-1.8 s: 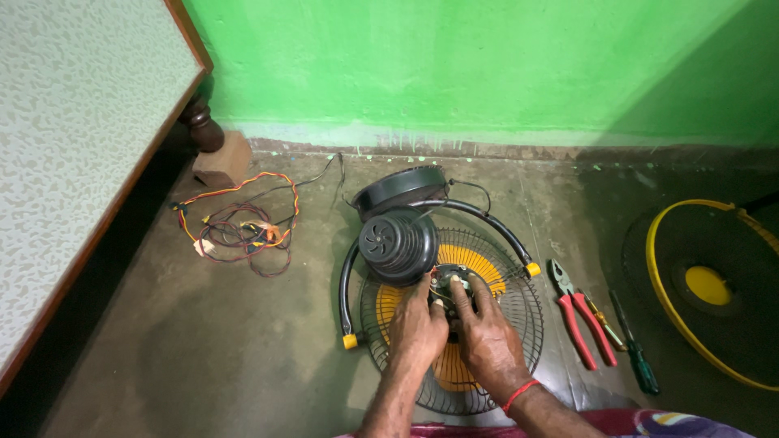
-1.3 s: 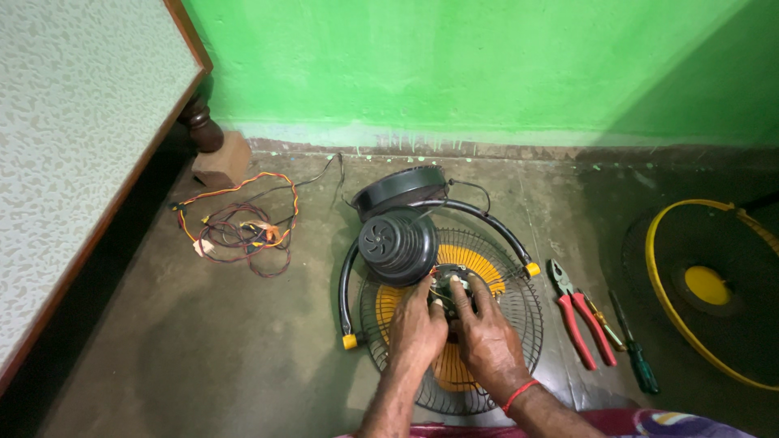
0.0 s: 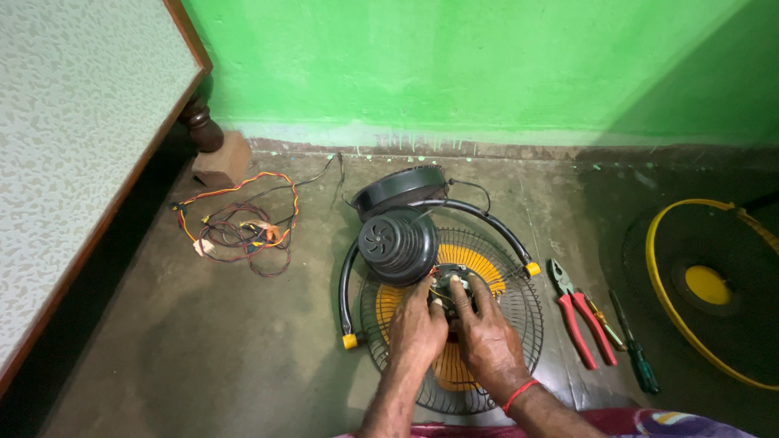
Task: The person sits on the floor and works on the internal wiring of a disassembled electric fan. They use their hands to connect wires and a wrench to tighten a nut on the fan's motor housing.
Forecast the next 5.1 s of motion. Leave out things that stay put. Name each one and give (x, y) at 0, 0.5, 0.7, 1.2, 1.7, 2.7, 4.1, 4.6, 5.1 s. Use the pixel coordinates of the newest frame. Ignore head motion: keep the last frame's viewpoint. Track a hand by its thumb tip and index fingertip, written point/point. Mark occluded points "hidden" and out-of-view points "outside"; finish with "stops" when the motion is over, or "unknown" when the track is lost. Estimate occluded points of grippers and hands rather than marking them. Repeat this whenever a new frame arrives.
right hand: (465, 326)/(455, 279) (465, 326)/(455, 279) (464, 326)/(456, 279) (467, 328)/(456, 279) (465, 325)/(455, 280) (466, 326)/(456, 278) (456, 322)/(454, 274) (437, 290)/(436, 281) (433, 279)/(434, 272)

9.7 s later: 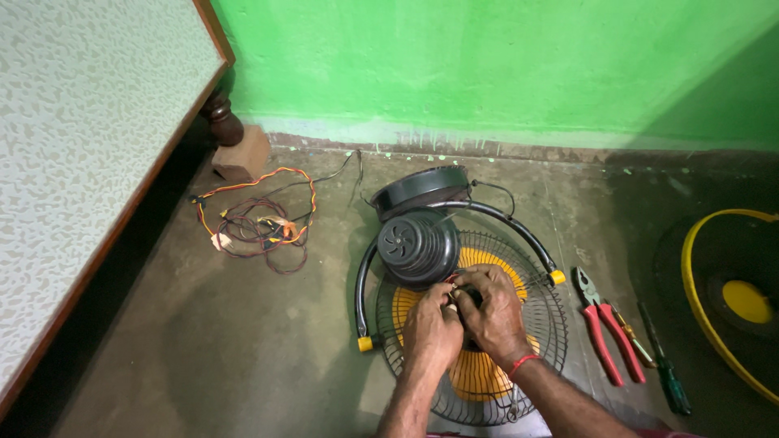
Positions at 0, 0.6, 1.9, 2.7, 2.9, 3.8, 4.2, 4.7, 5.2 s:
left hand: (451, 306)/(449, 284) (451, 306)/(448, 283) (454, 308)/(453, 283) (453, 310)/(449, 286) (456, 307)/(450, 276) (454, 307)/(448, 283) (456, 307)/(450, 282) (456, 315)/(450, 290) (464, 326)/(449, 293)
right hand: (461, 294)/(461, 281) (461, 294)/(462, 282) (459, 295)/(458, 283) (459, 294)/(461, 283) (459, 295)/(460, 282) (461, 294)/(462, 284) (491, 286)/(491, 278) (555, 327)/(543, 320) (522, 311)/(522, 311)

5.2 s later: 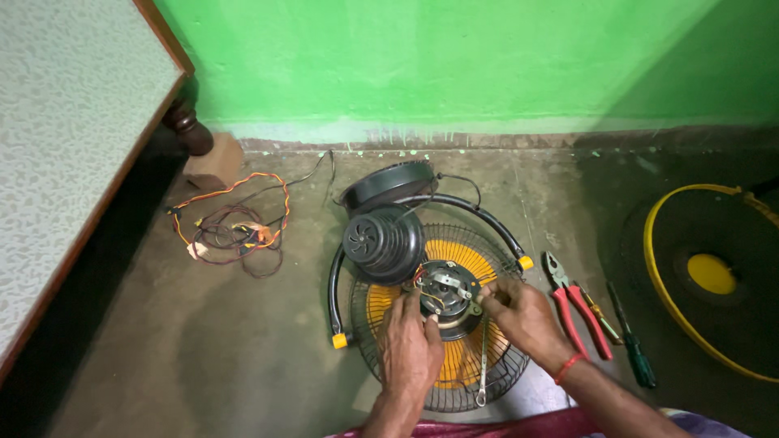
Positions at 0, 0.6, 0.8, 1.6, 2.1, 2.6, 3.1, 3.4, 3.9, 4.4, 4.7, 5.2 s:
left hand: (428, 320)/(412, 289) (437, 329)/(421, 291) (438, 339)/(428, 300) (445, 352)/(422, 305) stops
right hand: (485, 300)/(487, 301) (470, 292)/(477, 289) (470, 293)/(473, 288) (470, 287)/(476, 287) (471, 293)/(475, 293) (474, 292)/(477, 293) (472, 295)/(476, 295) (472, 293)/(476, 292) (474, 296)/(476, 292) (476, 295)/(476, 293) (466, 296)/(475, 291) (466, 291)/(463, 283)

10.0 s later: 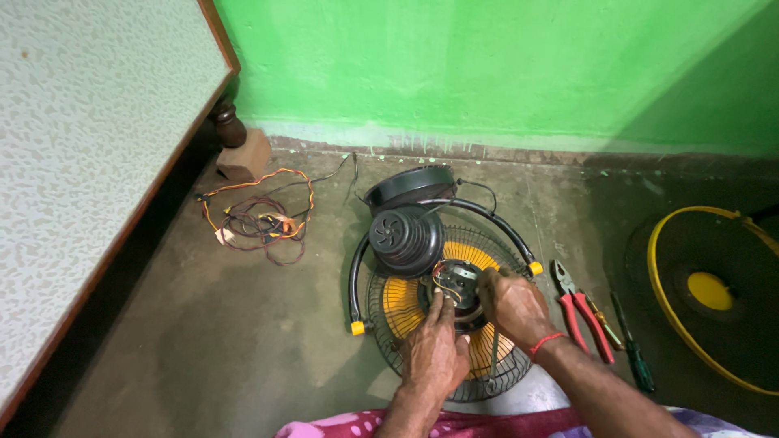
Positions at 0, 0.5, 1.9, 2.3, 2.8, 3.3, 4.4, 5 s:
left hand: (463, 341)/(440, 296) (463, 339)/(441, 296) (485, 308)/(479, 288) (479, 300)/(480, 285) (476, 302)/(479, 293) (481, 301)/(481, 291) (485, 296)/(483, 293) (478, 294)/(480, 288)
right hand: (482, 285)/(485, 281) (487, 285)/(478, 281) (494, 297)/(488, 285) (512, 319)/(508, 316) (518, 335)/(508, 324) (561, 319)/(563, 323) (554, 317)/(553, 309) (508, 321)/(508, 310)

